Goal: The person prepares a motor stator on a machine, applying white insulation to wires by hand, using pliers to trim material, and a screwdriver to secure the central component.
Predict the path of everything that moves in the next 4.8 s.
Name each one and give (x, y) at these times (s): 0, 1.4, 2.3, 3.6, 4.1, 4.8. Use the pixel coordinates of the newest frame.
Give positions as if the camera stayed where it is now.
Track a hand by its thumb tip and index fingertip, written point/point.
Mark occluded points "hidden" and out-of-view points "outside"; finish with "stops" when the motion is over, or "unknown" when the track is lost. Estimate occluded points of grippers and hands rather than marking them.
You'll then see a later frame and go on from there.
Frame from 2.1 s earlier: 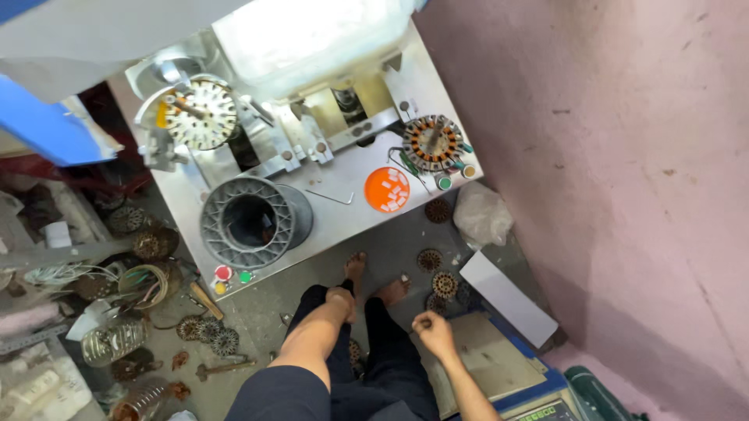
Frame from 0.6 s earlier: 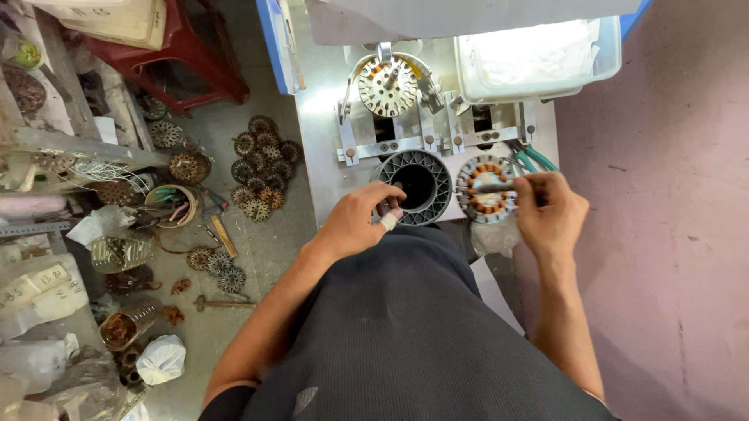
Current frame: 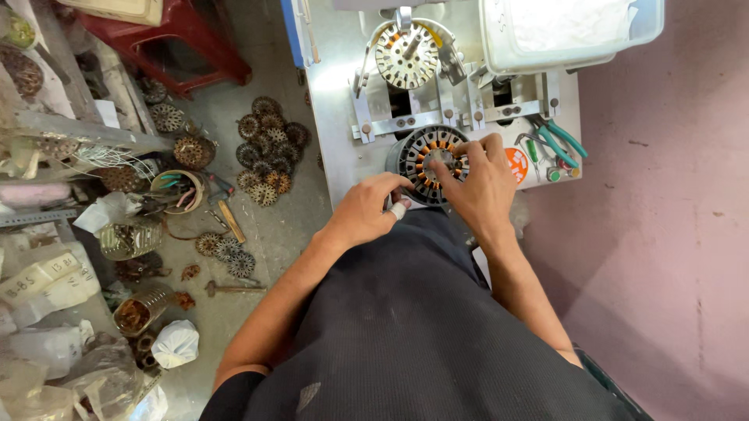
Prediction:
copper-wound stator with shaft: (438, 163) hidden (509, 172) (385, 192) (400, 179) (385, 180)
left hand: (405, 203)/(409, 191) (470, 174)/(461, 155) (408, 190)/(408, 178) (386, 171)/(385, 162) (315, 209)/(316, 206) (396, 175)/(398, 171)
right hand: (437, 163)/(461, 155) (482, 163)/(482, 156) (500, 183)/(454, 115) (404, 205)/(401, 129) (404, 200)/(402, 193) (449, 172)/(456, 169)

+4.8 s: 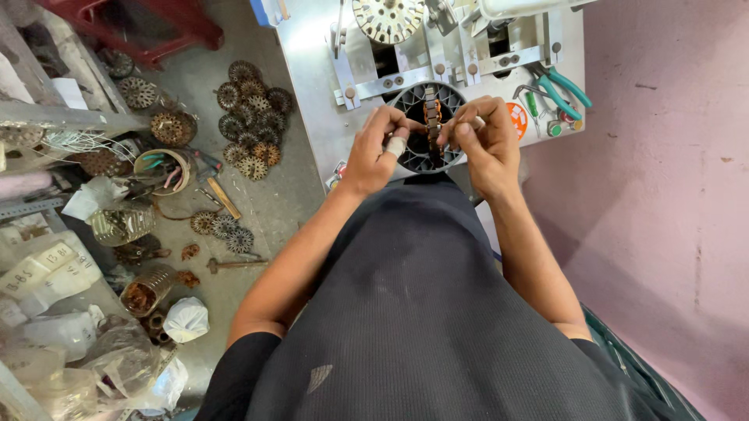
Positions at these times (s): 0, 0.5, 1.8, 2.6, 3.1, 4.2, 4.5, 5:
copper-wound stator with shaft: (433, 124) (436, 122) (461, 121) (450, 106) (453, 100) (446, 105) stops
left hand: (402, 133)/(404, 129) (408, 133)/(408, 132) (470, 99)/(473, 93) (454, 128)/(448, 122) stops
right hand: (460, 125)/(467, 121) (450, 129)/(456, 122) (484, 121)/(488, 108) (501, 94)/(509, 85) (499, 108)/(497, 94) (468, 116)/(470, 111) (467, 119)/(473, 114) (470, 130)/(471, 124)

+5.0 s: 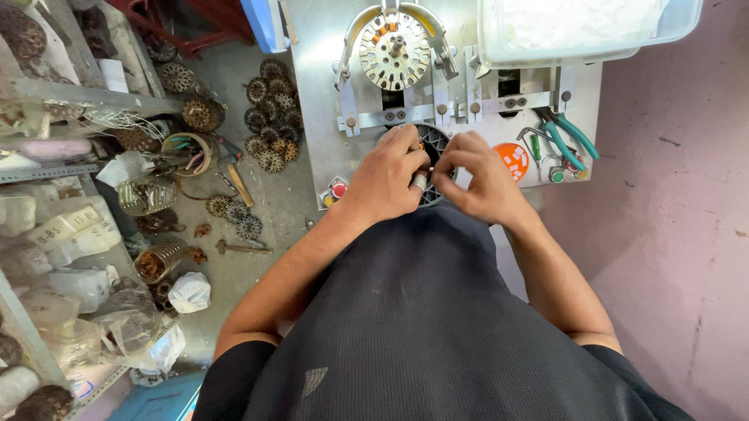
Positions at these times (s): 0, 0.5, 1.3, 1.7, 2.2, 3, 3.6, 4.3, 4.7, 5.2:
copper-wound stator with shaft: (418, 154) (421, 166) (424, 165) (426, 166) (426, 166) (428, 173) (425, 167) (420, 173) (435, 164) (438, 167)
left hand: (423, 174)/(421, 170) (425, 175)/(422, 169) (423, 179)/(424, 173) (426, 178)/(424, 173) (422, 185)/(423, 178) (430, 152)/(436, 140) (395, 151)/(395, 153) (401, 191)/(401, 182) (409, 184)/(408, 167) (349, 198)/(351, 192)
right hand: (442, 179)/(444, 173) (443, 181)/(446, 176) (445, 176)/(449, 174) (444, 182)/(446, 178) (446, 172)/(449, 170) (441, 157)/(445, 151) (436, 166)/(446, 161) (414, 213)/(436, 167) (427, 194)/(445, 159) (422, 194)/(448, 160)

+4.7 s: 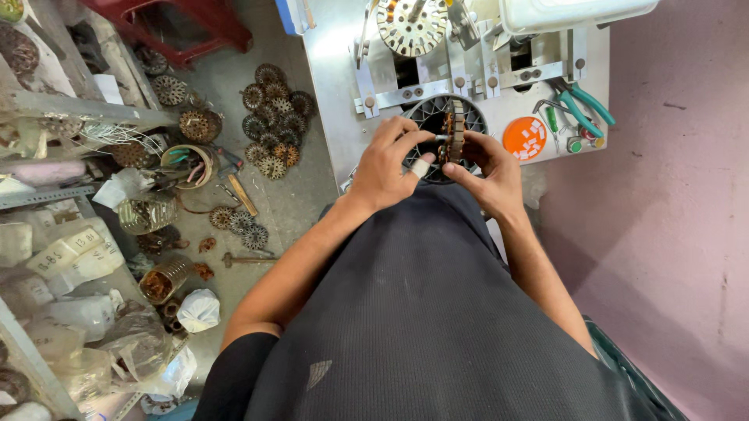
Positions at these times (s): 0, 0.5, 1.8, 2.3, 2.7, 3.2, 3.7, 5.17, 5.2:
copper-wound stator with shaft: (453, 137) (455, 139) (450, 141) (443, 152) (450, 119) (447, 120) (444, 118) (436, 122) (437, 122)
left hand: (429, 158)/(427, 141) (369, 180)/(369, 174) (417, 139)/(420, 138) (458, 133)/(461, 119) (457, 135)/(458, 128) (445, 140)/(441, 134) (443, 132)/(441, 129) (438, 142)/(436, 137) (437, 142)/(436, 137)
right hand: (447, 169)/(460, 133) (442, 168)/(464, 132) (476, 136)/(480, 135) (494, 137)/(505, 143) (504, 127)/(506, 117) (503, 127)/(507, 115) (501, 111)/(511, 102) (455, 138)/(457, 134) (456, 137)/(458, 132)

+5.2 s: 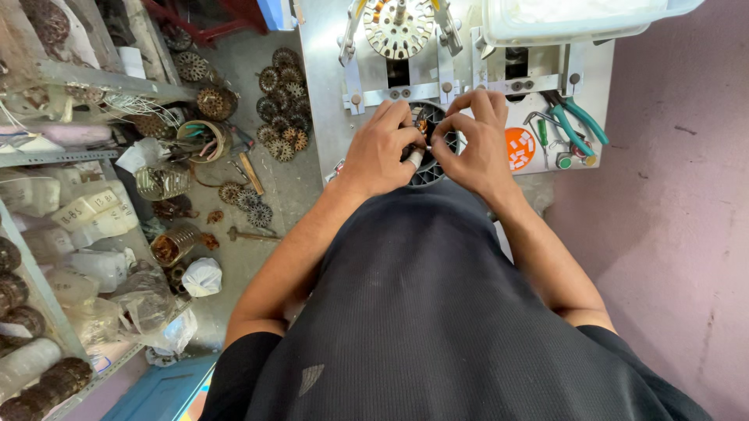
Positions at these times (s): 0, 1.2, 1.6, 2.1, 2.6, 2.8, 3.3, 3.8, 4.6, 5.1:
copper-wound stator with shaft: (419, 134) (418, 138) (421, 140) (420, 139) (413, 157) (416, 155) (410, 156) (420, 154) (416, 152) (428, 145)
teal-handled pliers: (570, 117) (570, 117) (570, 117) (570, 117) (570, 117) (570, 117) (570, 117) (570, 117) (570, 117) (587, 105)
left hand: (418, 154)/(416, 149) (420, 155)/(417, 150) (418, 158)/(419, 151) (418, 160)/(419, 153) (411, 155)/(413, 154) (428, 132)/(428, 130) (411, 138)/(426, 130) (387, 132)/(386, 130) (393, 153)/(390, 148) (359, 138)/(358, 136)
right hand: (438, 150)/(440, 146) (438, 152)/(439, 148) (436, 161)/(439, 155) (440, 151)/(444, 148) (452, 164)/(457, 158) (449, 171)/(454, 164) (434, 144)/(442, 138) (430, 157)/(440, 156) (520, 186)/(521, 186) (582, 125)/(593, 120)

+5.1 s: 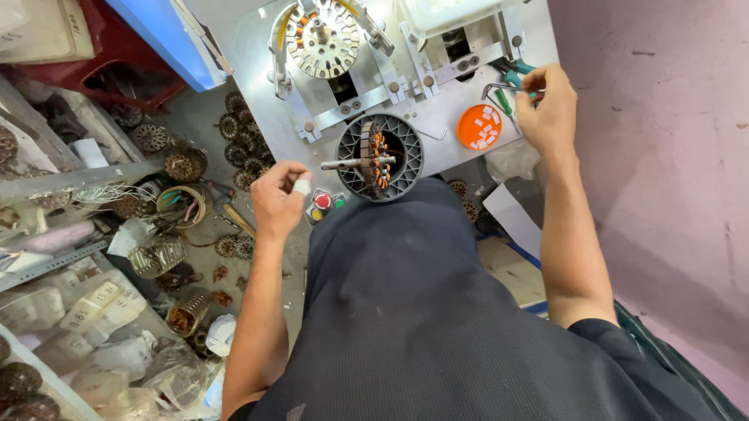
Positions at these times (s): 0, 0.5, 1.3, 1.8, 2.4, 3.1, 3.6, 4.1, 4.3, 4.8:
copper-wound stator with shaft: (374, 159) (366, 153) (353, 185) (360, 182) (357, 181) (357, 180) (355, 179) (343, 173) (331, 151) (331, 151)
teal-handled pliers: (517, 74) (524, 77) (425, 221) (393, 215) (391, 212) (390, 207) (390, 204) (413, 195) (500, 142) (545, 44)
left hand: (306, 173)/(305, 172) (382, 169)/(377, 132) (371, 177)/(370, 169) (383, 171)/(374, 164) (382, 169)/(374, 164) (387, 160)/(379, 157) (385, 158)/(378, 155) (382, 131)/(377, 134) (359, 145)/(361, 148) (341, 164)/(345, 164)
right hand: (520, 93)/(529, 85) (528, 103)/(534, 86) (426, 247)/(421, 241) (396, 239)/(390, 243) (393, 238)/(399, 244) (394, 228)/(384, 237) (394, 225)/(392, 240) (419, 217)/(414, 227) (490, 168)/(492, 175) (531, 78)/(547, 70)

